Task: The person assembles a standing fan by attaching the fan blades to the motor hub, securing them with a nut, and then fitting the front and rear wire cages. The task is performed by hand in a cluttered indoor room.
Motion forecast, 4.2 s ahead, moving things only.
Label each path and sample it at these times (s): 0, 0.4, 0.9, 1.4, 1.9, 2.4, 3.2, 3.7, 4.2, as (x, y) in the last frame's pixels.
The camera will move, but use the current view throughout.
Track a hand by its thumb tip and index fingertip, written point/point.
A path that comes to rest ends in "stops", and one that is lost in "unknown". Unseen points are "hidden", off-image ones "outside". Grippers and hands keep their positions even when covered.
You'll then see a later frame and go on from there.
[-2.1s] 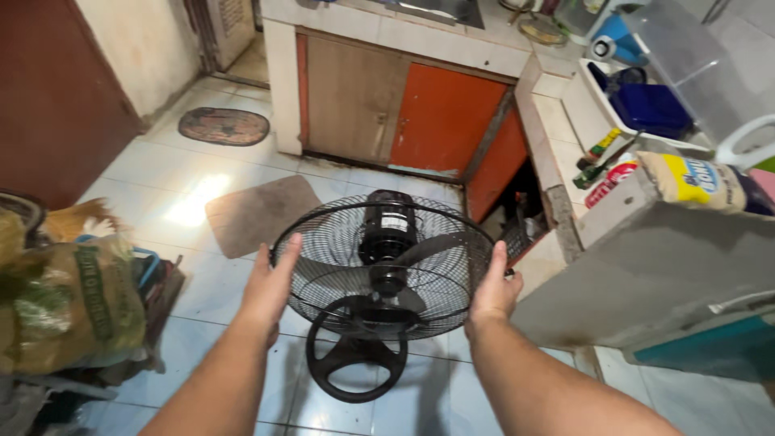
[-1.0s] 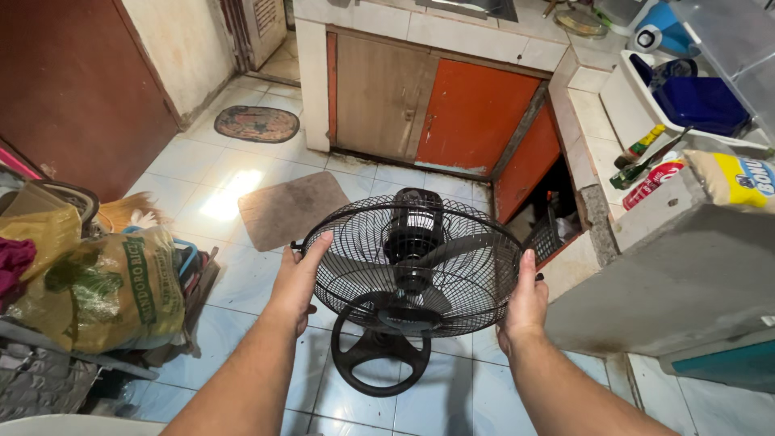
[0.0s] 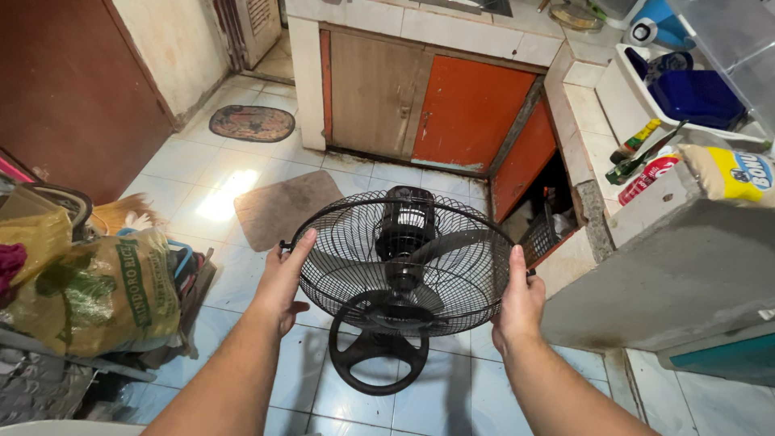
left hand: (311, 233)/(277, 245) (291, 238)/(293, 246) (294, 237)/(295, 244) (290, 239)/(290, 247) (291, 236)/(294, 245) (282, 241)/(293, 247) (286, 231)/(294, 243) (284, 230)/(293, 242) (278, 241)/(303, 253)
right hand: (523, 249)/(509, 269) (522, 251)/(508, 266) (523, 249)/(511, 253) (516, 248)/(511, 254) (519, 256)/(514, 258) (539, 251)/(515, 251) (522, 255)/(503, 253) (521, 253)/(507, 253) (512, 256)/(520, 238)

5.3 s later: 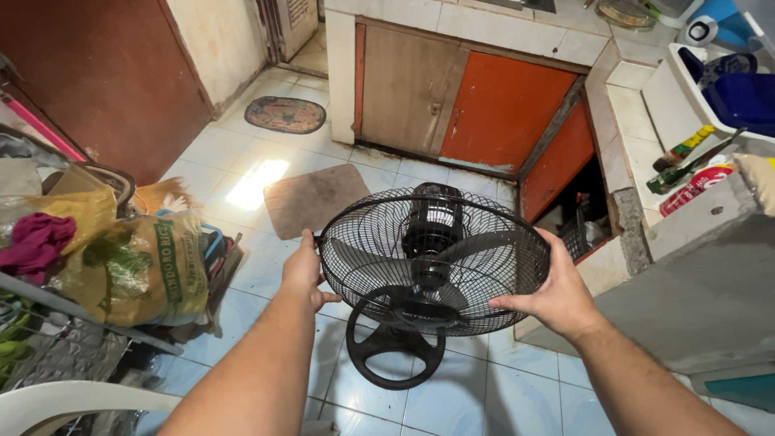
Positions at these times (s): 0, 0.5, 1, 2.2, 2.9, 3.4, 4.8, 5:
left hand: (307, 232)/(321, 242) (309, 233)/(323, 241) (313, 239)/(321, 240) (317, 239)/(326, 242) (306, 268)/(320, 274) (316, 284)/(337, 292) (332, 281)/(356, 281) (332, 280)/(358, 281)
right hand: (492, 304)/(531, 231) (490, 305)/(529, 230) (491, 304)/(531, 230) (495, 307)/(539, 230) (511, 312)/(563, 257) (497, 332)/(530, 292) (490, 325)/(516, 295) (490, 328)/(514, 298)

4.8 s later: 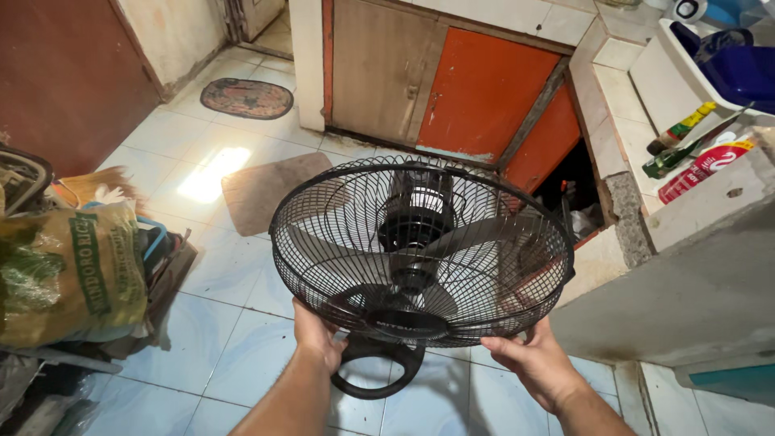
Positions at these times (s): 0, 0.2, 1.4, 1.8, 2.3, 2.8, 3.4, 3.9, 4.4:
black standing fan: (412, 269) (409, 270) (410, 275) (413, 274) (412, 275) (415, 273) (420, 300) (437, 307) (431, 296)
left hand: (297, 289)/(326, 287) (297, 288)/(330, 287) (291, 210)/(275, 206) (299, 212)/(293, 211) (303, 214)/(296, 213) (306, 220)/(292, 217) (346, 219)/(307, 192) (455, 242)/(440, 175) (427, 242)/(394, 166)
right hand: (487, 339)/(515, 301) (486, 342)/(512, 304) (493, 333)/(468, 337) (482, 318)/(454, 312) (483, 319)/(468, 311) (498, 318)/(479, 312) (591, 220)/(550, 224) (515, 291)/(539, 209) (498, 303)/(536, 208)

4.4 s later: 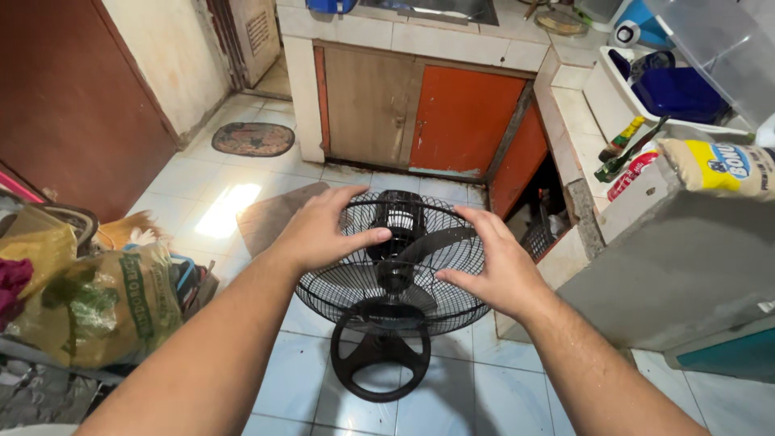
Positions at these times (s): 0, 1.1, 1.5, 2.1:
left hand: (384, 238)/(362, 188) (311, 237)/(291, 251) (314, 265)/(295, 265) (325, 258)/(279, 237)
right hand: (439, 278)/(460, 209) (450, 272)/(482, 226) (453, 282)/(489, 243) (463, 290)/(492, 251)

